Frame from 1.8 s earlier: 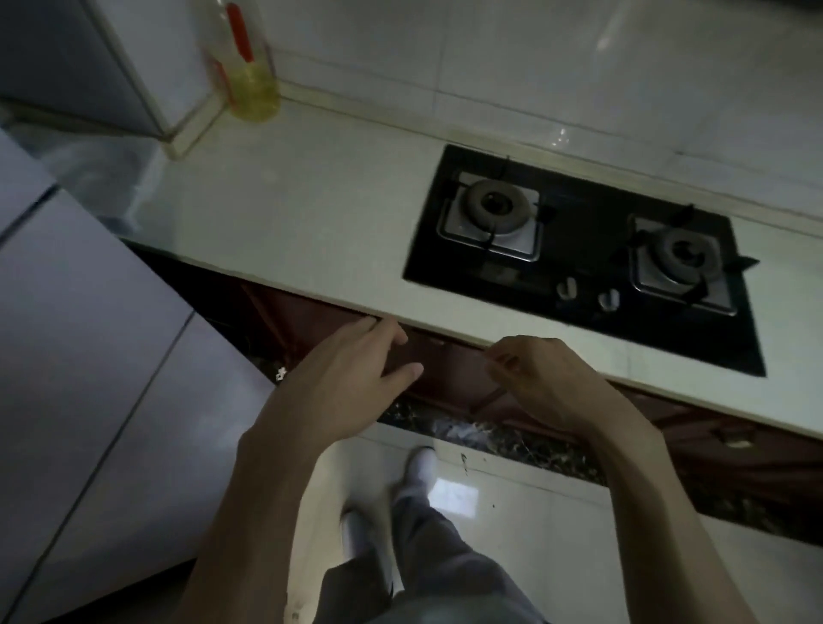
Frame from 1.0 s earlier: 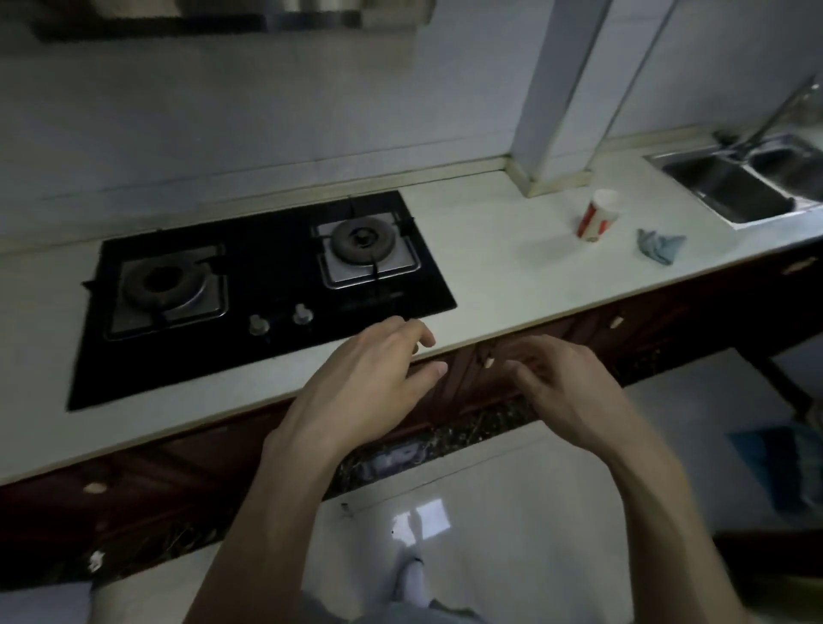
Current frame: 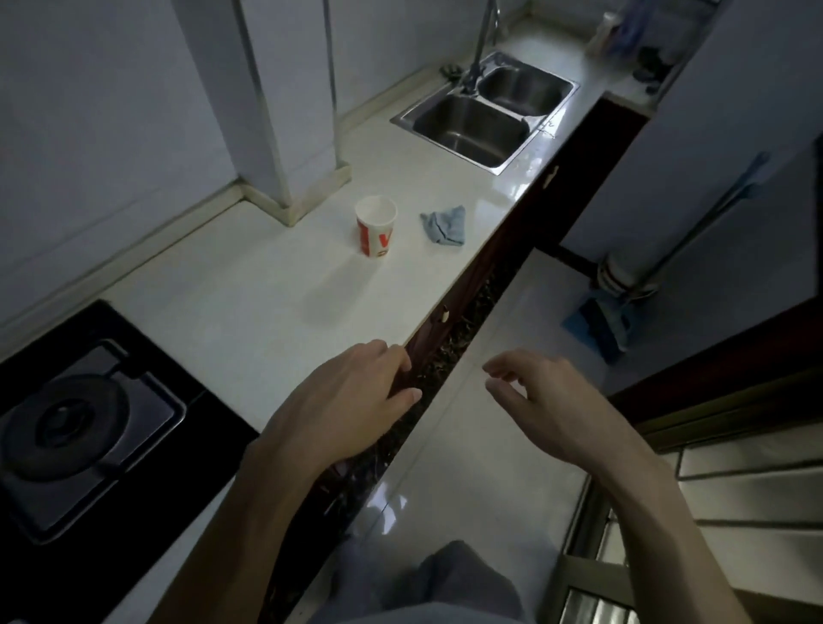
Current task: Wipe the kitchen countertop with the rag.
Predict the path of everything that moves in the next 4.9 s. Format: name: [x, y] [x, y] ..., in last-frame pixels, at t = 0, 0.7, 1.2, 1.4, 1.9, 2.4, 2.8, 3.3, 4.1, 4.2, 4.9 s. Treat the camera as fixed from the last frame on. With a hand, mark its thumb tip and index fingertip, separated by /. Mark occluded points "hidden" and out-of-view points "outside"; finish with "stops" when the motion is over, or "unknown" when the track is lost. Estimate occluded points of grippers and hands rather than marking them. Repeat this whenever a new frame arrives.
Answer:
white paper cup with red logo: [375, 226] [375, 226] [375, 226] [375, 226] [375, 226] [366, 237] [359, 242] [297, 236] [212, 211] [213, 212] [221, 215]
left hand: [426, 380]/[418, 357] [501, 259]/[478, 249] [405, 226]/[389, 224] [372, 228]/[358, 230] [360, 235]/[348, 242] [377, 239]/[363, 237] [368, 246]/[353, 243] [299, 249]/[294, 243] [201, 221]/[207, 215] [202, 222]/[207, 215] [401, 243]/[397, 242]
right hand: [488, 376]/[481, 364] [535, 250]/[527, 259] [443, 212]/[435, 217] [413, 210]/[407, 214] [386, 202]/[377, 198] [385, 245]/[352, 207] [371, 247]/[344, 213] [312, 247]/[280, 210] [211, 224]/[203, 192] [217, 225]/[206, 189] [401, 235]/[393, 234]

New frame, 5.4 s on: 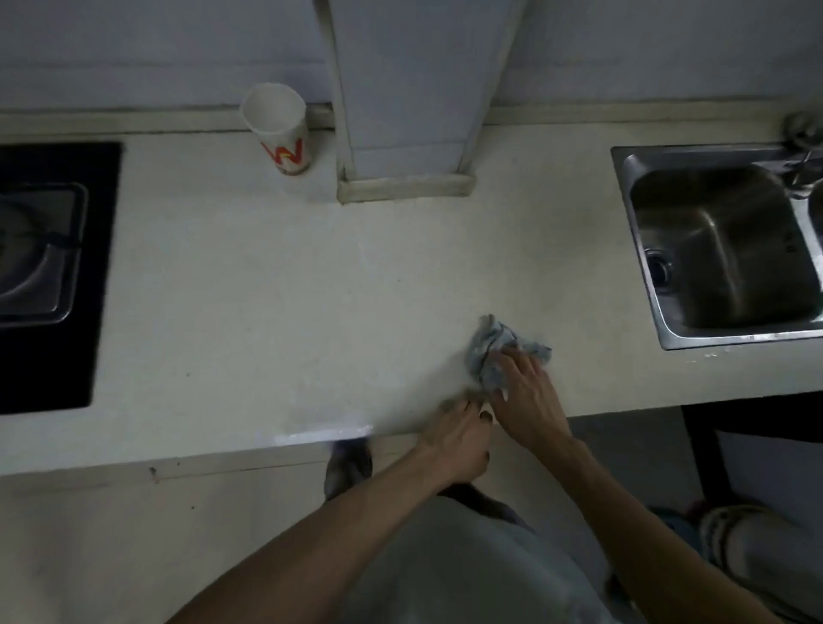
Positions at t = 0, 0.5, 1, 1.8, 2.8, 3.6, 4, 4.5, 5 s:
blue-grey rag: [502, 350] [517, 361] [595, 399] [656, 314] [601, 127] [521, 135] [617, 153] [517, 161] [580, 161]
left hand: [479, 447]/[477, 427] [515, 463]/[499, 404] [537, 456]/[532, 414] [614, 363]/[608, 336] [582, 324]/[575, 296] [584, 328]/[575, 294] [584, 326]/[579, 295] [569, 339]/[560, 301] [561, 338]/[561, 301]
right hand: [493, 385]/[493, 367] [514, 414]/[501, 377] [564, 441]/[563, 390] [632, 365]/[626, 313] [577, 163]/[584, 125] [502, 185]/[490, 144] [599, 199]/[594, 162] [488, 203]/[481, 160] [557, 209]/[555, 165]

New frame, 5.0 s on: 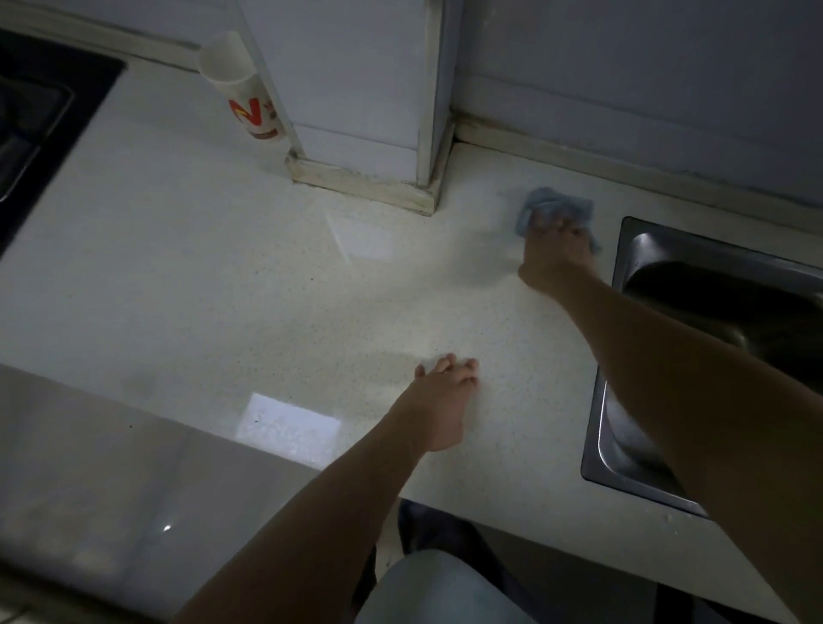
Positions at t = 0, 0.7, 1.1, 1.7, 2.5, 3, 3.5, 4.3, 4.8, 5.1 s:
blue-grey rag: [557, 215] [467, 217] [452, 267] [393, 459] [440, 415] [492, 268] [502, 218] [493, 419] [508, 502] [538, 468]
left hand: [449, 410]/[476, 368] [455, 417]/[477, 364] [421, 447]/[443, 407] [329, 558]/[346, 493] [366, 509]/[383, 461] [426, 443]/[448, 399] [432, 441]/[450, 402] [422, 494]/[441, 457] [423, 550]/[433, 517] [431, 528]/[435, 508]
right hand: [526, 264]/[541, 213] [434, 268]/[444, 209] [430, 327]/[427, 265] [359, 530]/[370, 452] [391, 454]/[425, 399] [467, 315]/[472, 260] [481, 263]/[481, 214] [452, 471]/[471, 412] [478, 552]/[489, 488] [508, 516]/[522, 452]

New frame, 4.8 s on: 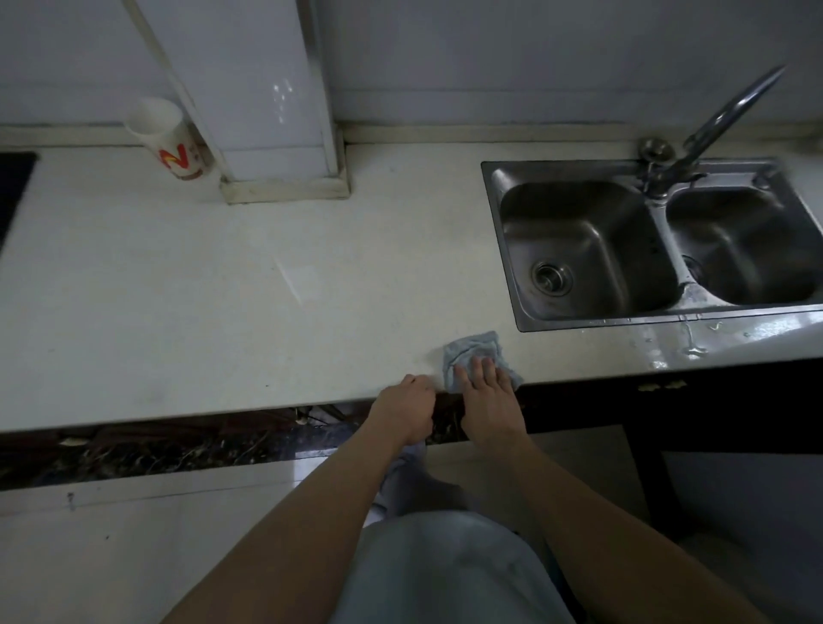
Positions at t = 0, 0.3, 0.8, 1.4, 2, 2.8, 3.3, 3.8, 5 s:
blue-grey rag: [476, 359] [486, 331] [461, 214] [432, 176] [293, 211] [338, 226] [229, 244] [354, 280] [231, 382]
left hand: [430, 410]/[429, 391] [429, 392]/[428, 384] [403, 336]/[411, 316] [341, 329]/[347, 307] [227, 372]/[236, 337] [218, 390]/[230, 353] [215, 396]/[231, 352] [204, 427]/[218, 388] [176, 436]/[192, 405]
right hand: [469, 402]/[460, 358] [480, 372]/[472, 327] [457, 248]/[451, 212] [421, 204]/[424, 176] [276, 236]/[285, 204] [334, 263]/[335, 226] [231, 276]/[218, 241] [339, 312]/[350, 278] [196, 424]/[223, 381]

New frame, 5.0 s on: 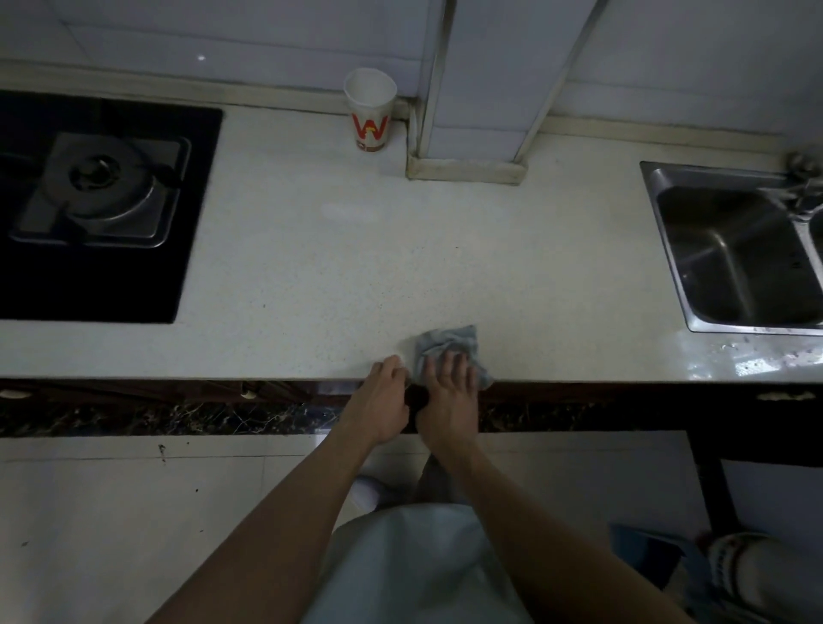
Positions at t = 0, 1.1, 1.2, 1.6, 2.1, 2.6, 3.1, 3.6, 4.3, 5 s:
blue-grey rag: [450, 352] [456, 235] [485, 244] [544, 273] [465, 336] [359, 344] [375, 214] [379, 158] [341, 235] [271, 347]
left hand: [403, 398]/[406, 371] [433, 366]/[433, 332] [438, 367]/[437, 330] [436, 358]/[438, 334] [335, 372]/[346, 344] [313, 382]/[327, 347] [326, 297]/[336, 272] [322, 273]/[330, 246] [256, 343]/[266, 341] [210, 394]/[223, 365]
right hand: [427, 389]/[433, 351] [463, 273]/[444, 238] [492, 284]/[474, 249] [541, 305]/[533, 290] [436, 379]/[450, 351] [316, 380]/[343, 342] [356, 247]/[363, 213] [361, 194]/[365, 160] [321, 283]/[327, 237] [231, 393]/[258, 343]

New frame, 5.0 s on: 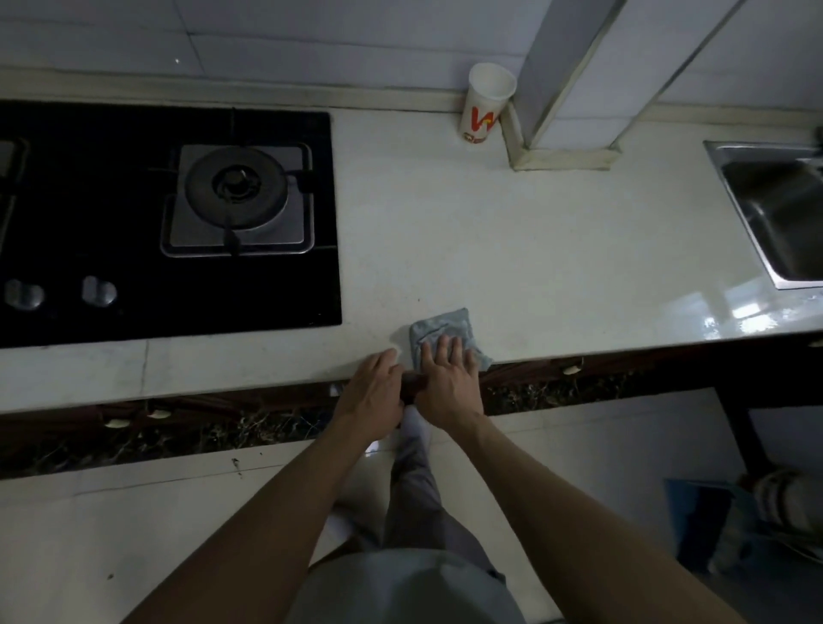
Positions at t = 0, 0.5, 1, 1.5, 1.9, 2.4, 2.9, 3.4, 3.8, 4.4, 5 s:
blue-grey rag: [445, 337] [439, 279] [434, 167] [436, 119] [405, 117] [356, 115] [431, 134] [358, 136] [362, 220] [383, 343] [441, 314]
left hand: [406, 386]/[402, 359] [410, 328]/[415, 305] [419, 225]/[417, 196] [413, 225]/[415, 206] [413, 228]/[414, 211] [407, 229]/[413, 205] [405, 254]/[397, 235] [395, 291]/[386, 273] [357, 357]/[353, 343] [344, 407]/[341, 386] [384, 347]/[380, 324]
right hand: [416, 384]/[427, 335] [419, 322]/[422, 273] [413, 203]/[415, 166] [412, 147]/[426, 118] [375, 146]/[391, 121] [348, 152]/[338, 119] [406, 162]/[417, 148] [350, 183]/[340, 139] [363, 271]/[342, 229] [397, 392]/[369, 354] [419, 361]/[421, 312]

